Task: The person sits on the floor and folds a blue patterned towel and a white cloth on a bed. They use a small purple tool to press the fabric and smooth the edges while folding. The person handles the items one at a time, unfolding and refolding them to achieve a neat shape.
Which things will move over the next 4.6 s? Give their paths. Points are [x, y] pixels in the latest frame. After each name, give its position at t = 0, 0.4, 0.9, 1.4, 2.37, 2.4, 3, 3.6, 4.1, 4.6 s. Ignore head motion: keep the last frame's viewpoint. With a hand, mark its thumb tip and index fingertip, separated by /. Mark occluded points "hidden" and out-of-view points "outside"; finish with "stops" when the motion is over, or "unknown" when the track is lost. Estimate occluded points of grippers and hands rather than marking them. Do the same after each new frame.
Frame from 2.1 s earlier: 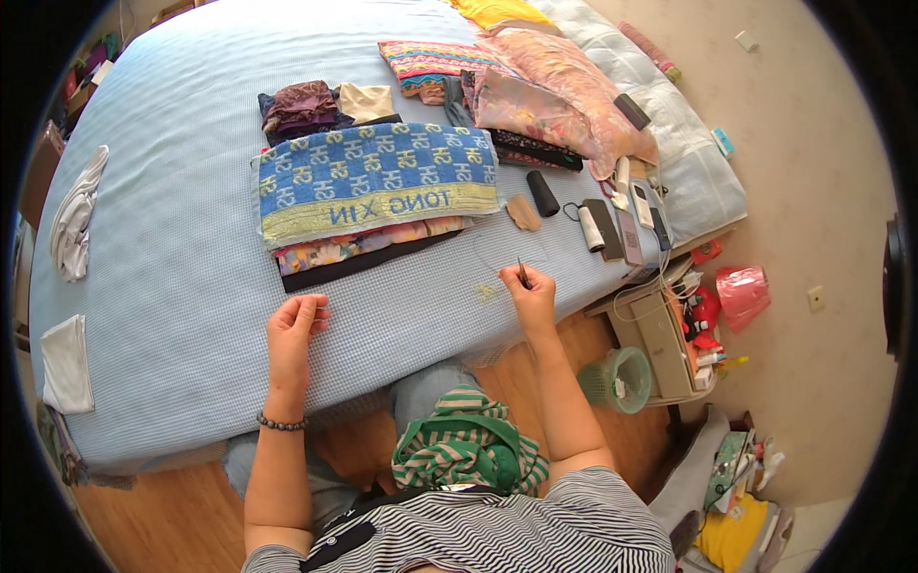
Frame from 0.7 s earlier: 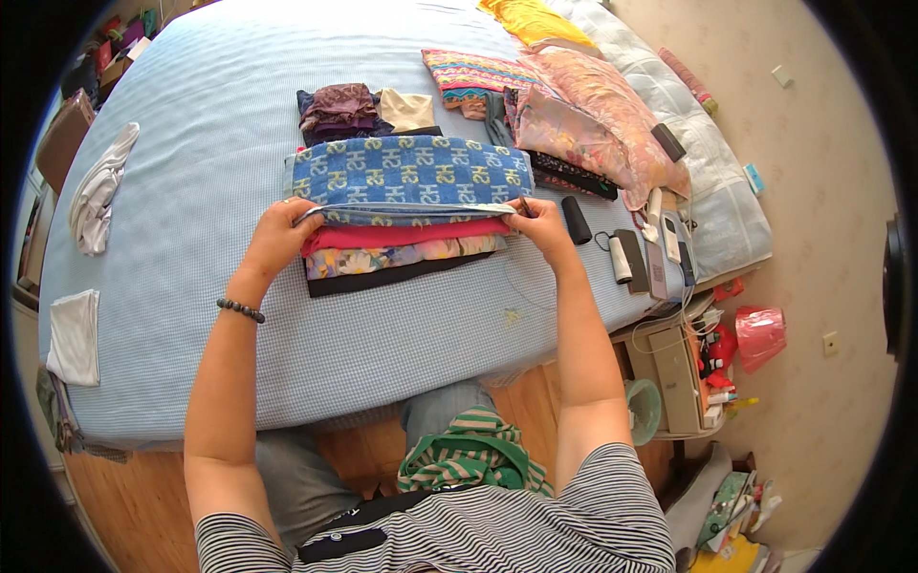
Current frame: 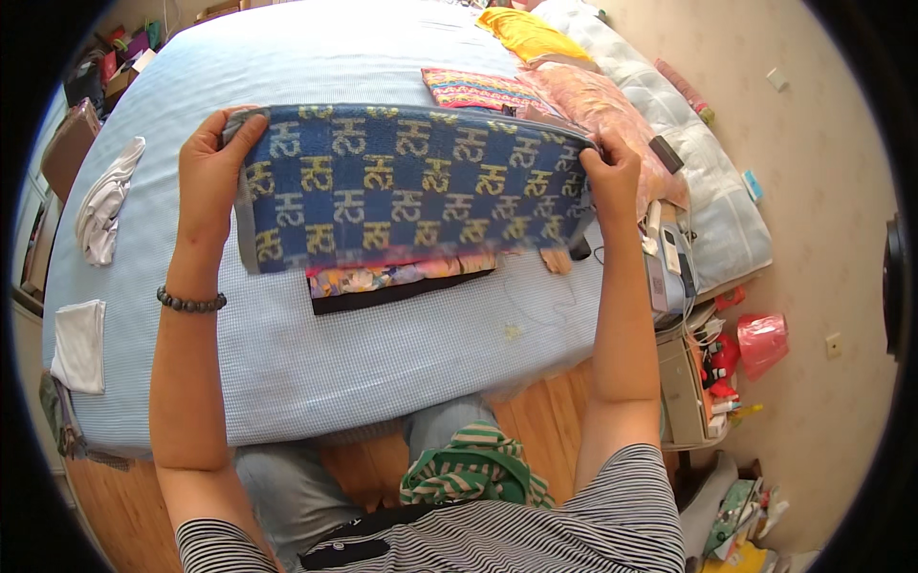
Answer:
blue and yellow patterned towel: [413, 183] [410, 235] [405, 238] [402, 238] [415, 234] [415, 234] [415, 234] [411, 231] [420, 217] [337, 354]
small purple thread snips: [601, 149] [516, 166] [425, 193] [408, 184] [569, 280] [569, 281] [572, 296] [535, 259] [553, 203] hidden
left hand: [259, 117]/[262, 110] [303, 189]/[297, 173] [392, 174]/[389, 171] [389, 169]/[384, 171] [516, 330]/[510, 325] [518, 331]/[511, 326] [476, 327]/[480, 317] [325, 291]/[335, 263] [316, 263]/[317, 250] [176, 298]/[176, 302]
right hand: [581, 154]/[585, 156] [490, 178]/[500, 171] [417, 191]/[422, 182] [404, 186]/[408, 182] [567, 287]/[570, 273] [566, 289]/[570, 275] [542, 294]/[549, 277] [520, 259]/[524, 244] [539, 198]/[545, 206] [470, 258]/[478, 260]

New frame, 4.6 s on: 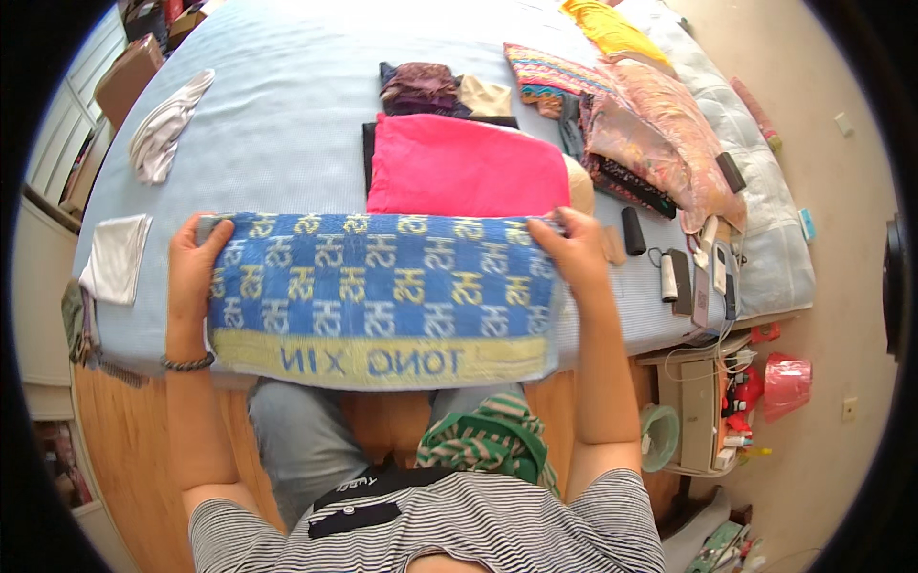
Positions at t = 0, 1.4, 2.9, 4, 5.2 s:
blue and yellow patterned towel: [382, 298] [360, 309] [361, 280] [361, 305] [366, 284]
small purple thread snips: hidden [521, 348] [517, 181] hidden [556, 205]
left hand: [226, 220]/[226, 224] [248, 360]/[250, 354] [249, 188]/[253, 188] [245, 363]/[244, 348] [205, 205]/[206, 194]
right hand: [530, 225]/[536, 229] [502, 352]/[498, 348] [497, 179]/[499, 173] [477, 368]/[471, 344] [526, 214]/[530, 206]

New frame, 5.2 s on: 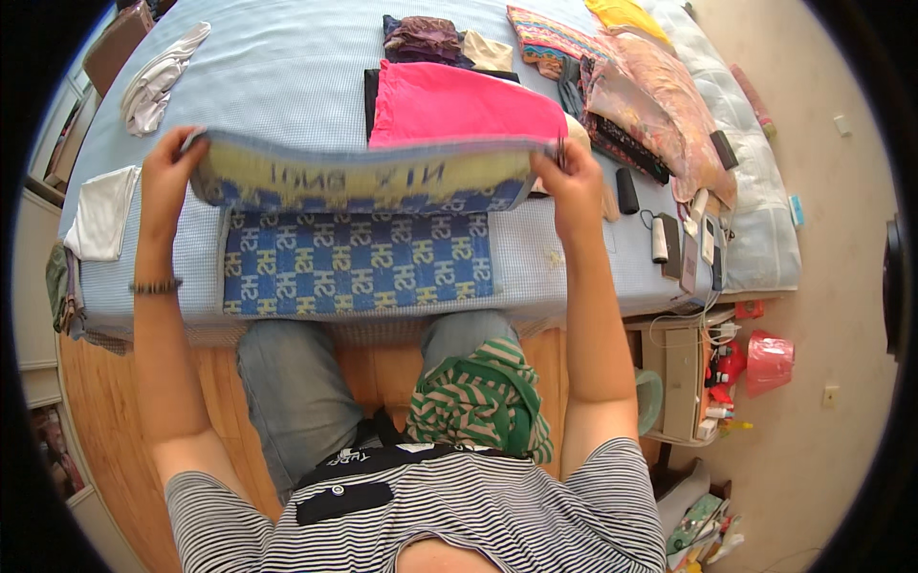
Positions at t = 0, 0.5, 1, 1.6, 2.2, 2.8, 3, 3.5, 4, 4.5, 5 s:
blue and yellow patterned towel: [366, 222] [364, 209] [362, 204] [361, 204] [358, 206] [361, 253] [356, 207] [365, 195] [367, 198] [375, 239] [375, 246]
small purple thread snips: [561, 153] [504, 102] [528, 130] [523, 190] [515, 275] [587, 308] [584, 210] [526, 165] [524, 217] [526, 258] [532, 258]
left hand: [202, 143]/[204, 133] [255, 101]/[255, 96] [234, 148]/[241, 151] [234, 180]/[233, 165] [222, 294]/[231, 270] [200, 354]/[202, 345] [192, 200]/[201, 196] [245, 153]/[236, 155] [242, 204]/[235, 211] [247, 247]/[239, 247] [347, 253]/[342, 232]
right hand: [531, 160]/[535, 153] [490, 101]/[503, 101] [511, 128]/[509, 140] [510, 182]/[511, 184] [493, 275]/[501, 267] [566, 312]/[556, 315] [576, 198]/[550, 188] [510, 154]/[504, 150] [494, 213]/[500, 217] [503, 251]/[511, 258] [519, 245]/[528, 247]

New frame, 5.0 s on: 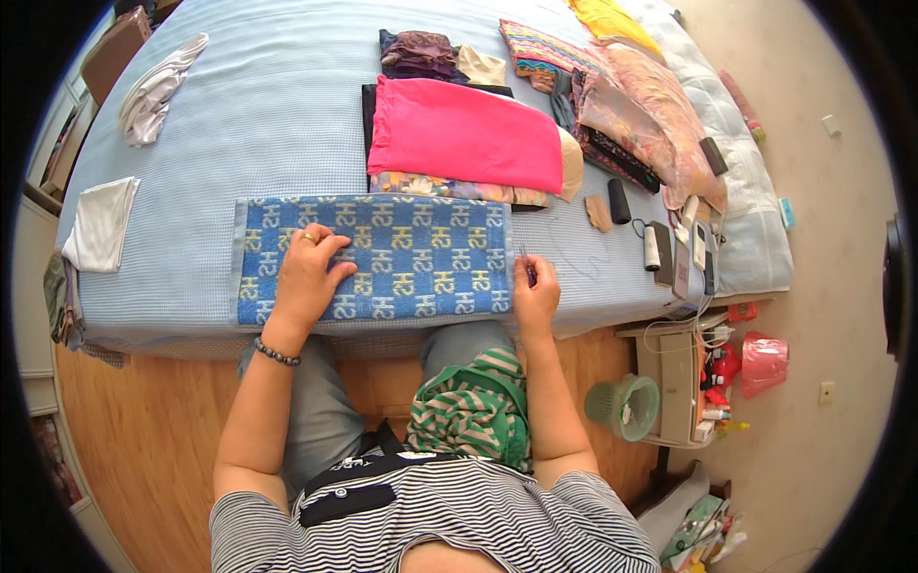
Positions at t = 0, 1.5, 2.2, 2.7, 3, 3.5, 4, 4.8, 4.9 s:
small purple thread snips: [529, 271] [424, 275] [572, 279] [575, 273] [521, 229] [502, 218] [506, 207] [479, 224] [481, 225]
left hand: [350, 266]/[345, 246] [365, 252]/[368, 264] [363, 267]/[370, 268] [286, 254]/[290, 252] [257, 220]/[260, 194] [259, 208]/[261, 188] [474, 212]/[469, 206] [466, 199]/[456, 199] [466, 199]/[455, 198]
right hand: [516, 258]/[525, 260] [387, 285]/[389, 260] [556, 270]/[560, 272] [559, 264]/[563, 257] [506, 226]/[510, 207] [481, 213]/[484, 211] [484, 208]/[483, 208] [470, 221]/[476, 212] [471, 220]/[476, 211]

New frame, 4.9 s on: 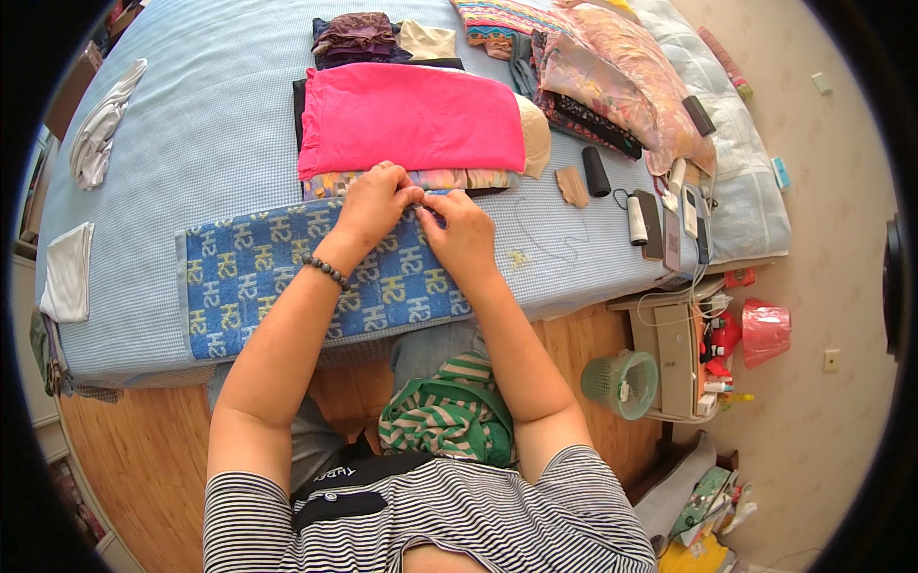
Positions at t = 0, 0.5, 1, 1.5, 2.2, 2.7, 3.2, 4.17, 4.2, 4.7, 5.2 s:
blue and yellow patterned towel: [324, 275] [325, 270] [325, 270] [331, 271] [318, 273] [319, 271] [315, 271] [326, 269] [325, 269] [329, 312] [330, 308]
small purple thread snips: [433, 216] [512, 235] [598, 273] [472, 210] [506, 290] [499, 304] [434, 326] [459, 267] [459, 267] [486, 382] [422, 279]
left hand: [415, 190]/[403, 190] [457, 210]/[451, 228] [526, 261]/[537, 246] [197, 235]/[197, 214] [188, 336]/[189, 333] [199, 347]/[201, 340] [325, 345]/[328, 330] [214, 312]/[211, 304] [213, 313]/[210, 305] [221, 420]/[222, 424] [333, 294]/[332, 274]
right hand: [421, 213]/[426, 202] [476, 232]/[484, 214] [569, 256]/[573, 247] [462, 206]/[460, 193] [490, 289]/[493, 282] [495, 300]/[485, 289] [418, 327]/[412, 311] [458, 271]/[461, 259] [459, 272]/[462, 260] [491, 373]/[487, 366] [407, 290]/[414, 273]

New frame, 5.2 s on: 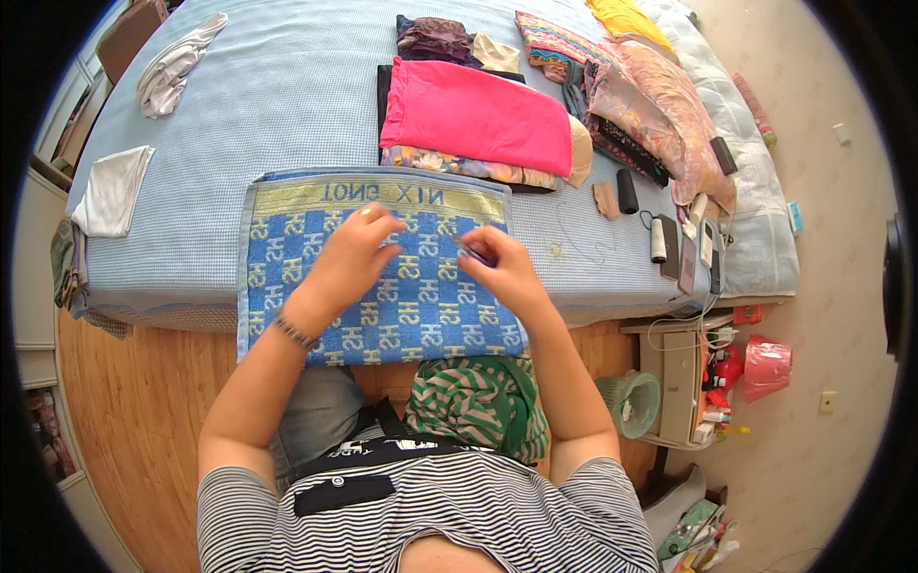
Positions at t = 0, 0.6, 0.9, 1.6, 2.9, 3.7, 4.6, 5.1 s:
small purple thread snips: [475, 254] [460, 239] [459, 232] [434, 216] [584, 237] [494, 205] [515, 205] [523, 204]
left hand: [395, 250]/[399, 232] [413, 212]/[410, 208] [420, 206]/[416, 202] [417, 197]/[409, 198] [526, 238]/[519, 234] [273, 200]/[277, 181] [258, 197]/[261, 187] [258, 186]/[259, 191]
right hand: [460, 260]/[467, 248] [449, 241]/[459, 228] [452, 237]/[462, 223] [430, 220]/[437, 211] [576, 246]/[581, 235] [491, 207]/[490, 185] [503, 203]/[510, 198] [508, 200]/[516, 198]

